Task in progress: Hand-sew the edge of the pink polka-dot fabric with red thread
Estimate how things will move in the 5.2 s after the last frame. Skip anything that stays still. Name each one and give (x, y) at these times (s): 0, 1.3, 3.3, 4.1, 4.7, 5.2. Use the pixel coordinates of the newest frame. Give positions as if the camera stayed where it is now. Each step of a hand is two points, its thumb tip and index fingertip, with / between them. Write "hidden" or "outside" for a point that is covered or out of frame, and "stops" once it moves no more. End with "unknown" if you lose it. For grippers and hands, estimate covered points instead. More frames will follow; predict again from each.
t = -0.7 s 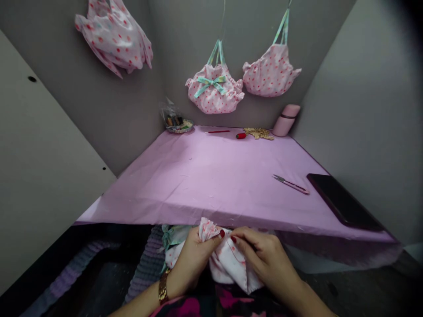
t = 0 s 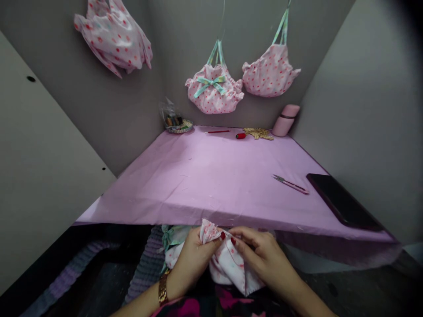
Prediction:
pink polka-dot fabric piece: (229, 261) (231, 263) (236, 255) (234, 258) (232, 259) (241, 260)
sewing needle with red thread: (229, 233) (231, 236) hidden (246, 226) (233, 230) (282, 247)
left hand: (224, 240)/(225, 243) (226, 240)/(226, 242) (220, 233)/(224, 230) (223, 239)/(228, 235) (226, 239)/(230, 236) (226, 238)/(230, 238)
right hand: (234, 239)/(224, 234) (236, 241)/(231, 247) unknown

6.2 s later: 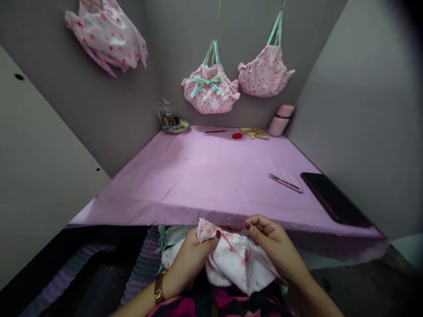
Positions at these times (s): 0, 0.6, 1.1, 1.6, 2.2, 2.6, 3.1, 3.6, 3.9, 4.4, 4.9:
sewing needle with red thread: (245, 226) (243, 257) (269, 280) (274, 280) (239, 233) (240, 232) (231, 235) (229, 236) (228, 236) (230, 238) (231, 238)
left hand: (222, 239)/(225, 239) (220, 237)/(222, 238) (216, 234)/(219, 234) (216, 233)/(219, 230) (222, 234)/(223, 238) (223, 234)/(224, 239) (224, 236)/(224, 239) (225, 237)/(227, 237) (223, 239)/(225, 241) (224, 242)/(228, 243) (225, 239)/(223, 243)
right hand: (247, 223)/(246, 230) (241, 260)/(246, 273) outside outside (240, 235)/(241, 245) (241, 233)/(242, 240) (237, 239)/(231, 247) (237, 243)/(223, 239) stops

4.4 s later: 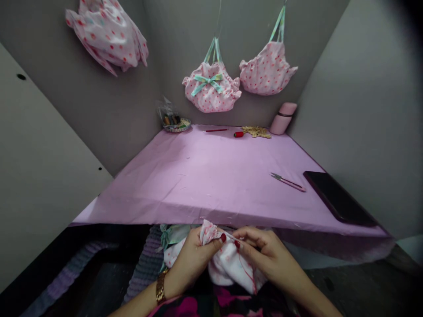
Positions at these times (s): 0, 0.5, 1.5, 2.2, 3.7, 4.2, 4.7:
pink polka-dot fabric piece: (231, 262) (231, 263) (231, 264) (231, 267) (235, 231) (240, 233) (240, 218)
sewing needle with red thread: (232, 237) (233, 237) (232, 238) (231, 240) hidden (271, 211) hidden
left hand: (226, 241)/(230, 242) (227, 238)/(225, 242) (228, 240)/(226, 243) (231, 243)/(233, 248) (215, 203)/(218, 203) (221, 203)/(226, 205) (220, 184)/(221, 191)

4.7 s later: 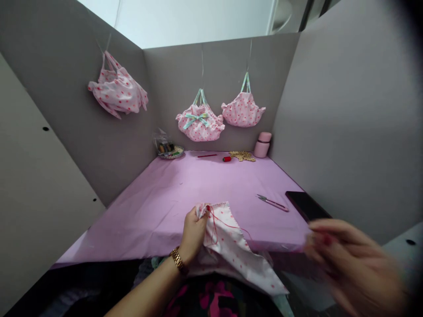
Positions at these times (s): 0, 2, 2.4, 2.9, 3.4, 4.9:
pink polka-dot fabric piece: (228, 242) (226, 242) (217, 245) (219, 243) (232, 250) (232, 253)
sewing needle with red thread: hidden (296, 206) (210, 207) (222, 224) (230, 216) (245, 224)
left hand: (209, 209)/(210, 215) (209, 205)/(210, 209) (210, 206)/(211, 208) (208, 206)/(209, 212) (222, 218)/(223, 222) (217, 228)/(222, 233)

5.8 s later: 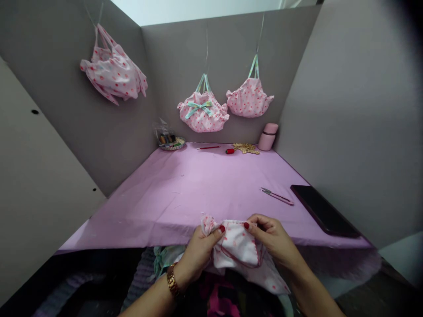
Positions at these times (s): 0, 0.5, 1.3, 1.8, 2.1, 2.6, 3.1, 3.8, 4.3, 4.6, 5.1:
pink polka-dot fabric piece: (237, 248) (235, 249) (234, 250) (236, 251) (237, 250) (228, 255) (228, 256) (229, 255) (230, 257) (232, 258) (229, 261)
sewing needle with red thread: (245, 223) (243, 224) (242, 225) (241, 226) (251, 217) (227, 233) (228, 233) stops
left hand: (226, 228)/(230, 231) (225, 228)/(230, 228) (222, 228)/(227, 227) (226, 229)/(225, 230) (225, 230)/(226, 227) (225, 234)/(227, 234) (226, 235)/(228, 235) (225, 234)/(226, 241) (226, 234)/(225, 242) (228, 237)/(225, 244) (231, 240)/(232, 244)
right hand: (245, 224)/(247, 232) (243, 225)/(245, 233) (241, 226)/(244, 234) (242, 226)/(243, 232) (252, 220)/(247, 218) (236, 237)/(224, 236) (235, 236)/(227, 234) (235, 238)/(225, 236) (235, 238)/(229, 243) (234, 239)/(231, 243) (233, 238)/(229, 237)

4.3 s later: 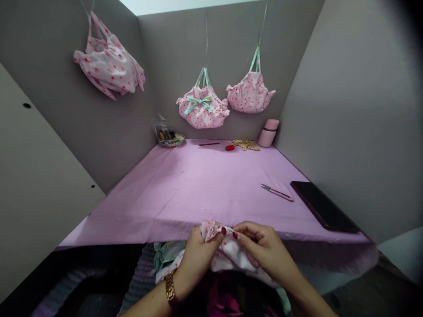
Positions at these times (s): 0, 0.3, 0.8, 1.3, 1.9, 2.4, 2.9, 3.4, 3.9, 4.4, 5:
pink polka-dot fabric piece: (230, 253) (232, 253) (229, 257) (230, 241) (222, 255) (230, 251) (229, 246) (223, 253) (229, 250) stops
sewing needle with red thread: (230, 230) (231, 231) (230, 231) (272, 235) (221, 227) (273, 221) (295, 218) (223, 224) (275, 227) (248, 234) (240, 232)
left hand: (226, 230)/(225, 238) (228, 233)/(225, 239) (231, 236)/(232, 240) (211, 217)/(211, 219) (222, 230)/(223, 230) (218, 229)/(220, 229) (216, 225)/(218, 222) (219, 228)/(219, 228) (217, 227)/(217, 226) (219, 227)/(220, 228) (223, 230)/(224, 226)
right hand: (235, 234)/(229, 238) (234, 235)/(231, 239) (233, 234)/(229, 233) (279, 239)/(265, 224) (226, 232)/(219, 229) (286, 219)/(287, 225) (296, 222)/(292, 213) (230, 227)/(223, 230) (279, 229)/(280, 227) (249, 238)/(249, 226) (251, 248)/(241, 234)

